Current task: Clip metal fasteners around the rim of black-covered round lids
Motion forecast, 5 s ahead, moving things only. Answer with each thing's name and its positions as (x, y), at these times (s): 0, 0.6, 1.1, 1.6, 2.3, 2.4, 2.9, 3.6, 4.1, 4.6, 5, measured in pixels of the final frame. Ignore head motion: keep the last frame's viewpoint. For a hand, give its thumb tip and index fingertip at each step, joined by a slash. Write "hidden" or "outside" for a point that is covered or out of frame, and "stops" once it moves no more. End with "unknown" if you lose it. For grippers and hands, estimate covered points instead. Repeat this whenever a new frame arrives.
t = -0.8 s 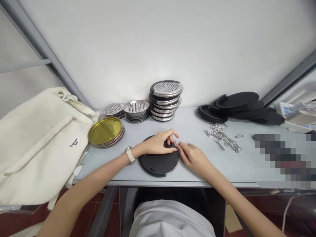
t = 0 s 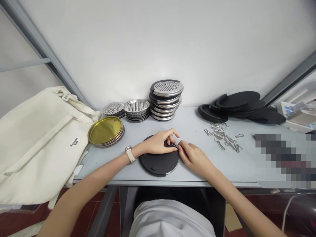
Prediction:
left hand: (177, 150)/(180, 139) (176, 151)/(180, 140) (175, 150)/(181, 140) (175, 143)/(177, 143) (174, 144)/(175, 144) (177, 148)/(175, 145) (176, 150)/(173, 146) (175, 142)/(176, 144) (177, 143)/(176, 145) (177, 150)/(173, 144) (177, 151)/(172, 145)

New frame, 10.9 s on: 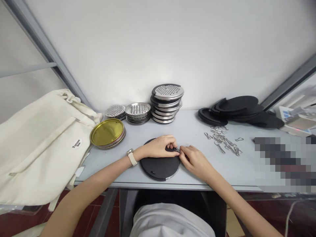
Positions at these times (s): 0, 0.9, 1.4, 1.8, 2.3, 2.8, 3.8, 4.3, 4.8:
left hand: (177, 154)/(174, 150) (178, 157)/(175, 150) (178, 155)/(179, 148) stops
right hand: (180, 152)/(184, 159) (179, 151)/(181, 158) (179, 151)/(180, 159) (180, 150)/(182, 158) (180, 151)/(177, 154) (179, 151)/(179, 157) (179, 151)/(180, 157) (180, 150)/(183, 158) (179, 151)/(180, 157)

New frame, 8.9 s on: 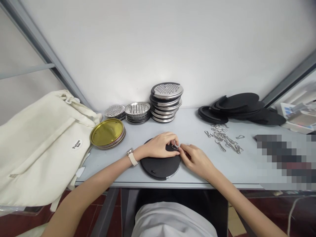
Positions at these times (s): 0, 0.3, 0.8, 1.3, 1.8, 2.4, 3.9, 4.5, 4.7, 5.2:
left hand: (178, 154)/(177, 147) (179, 154)/(178, 146) (178, 154)/(179, 147) (178, 154)/(179, 148) (178, 154)/(179, 148) (177, 154)/(178, 146) (178, 153)/(181, 148) (177, 148)/(180, 146) stops

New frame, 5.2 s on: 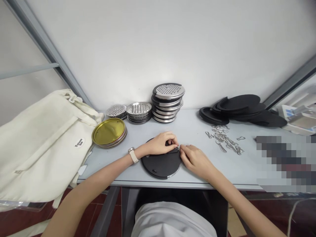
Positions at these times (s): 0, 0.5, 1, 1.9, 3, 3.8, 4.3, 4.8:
left hand: (177, 146)/(176, 147) (178, 153)/(180, 147) (179, 154)/(181, 146) (179, 157)/(182, 150) (179, 157)/(183, 150) (179, 157)/(183, 150) (179, 157)/(185, 147) (177, 150)/(182, 148)

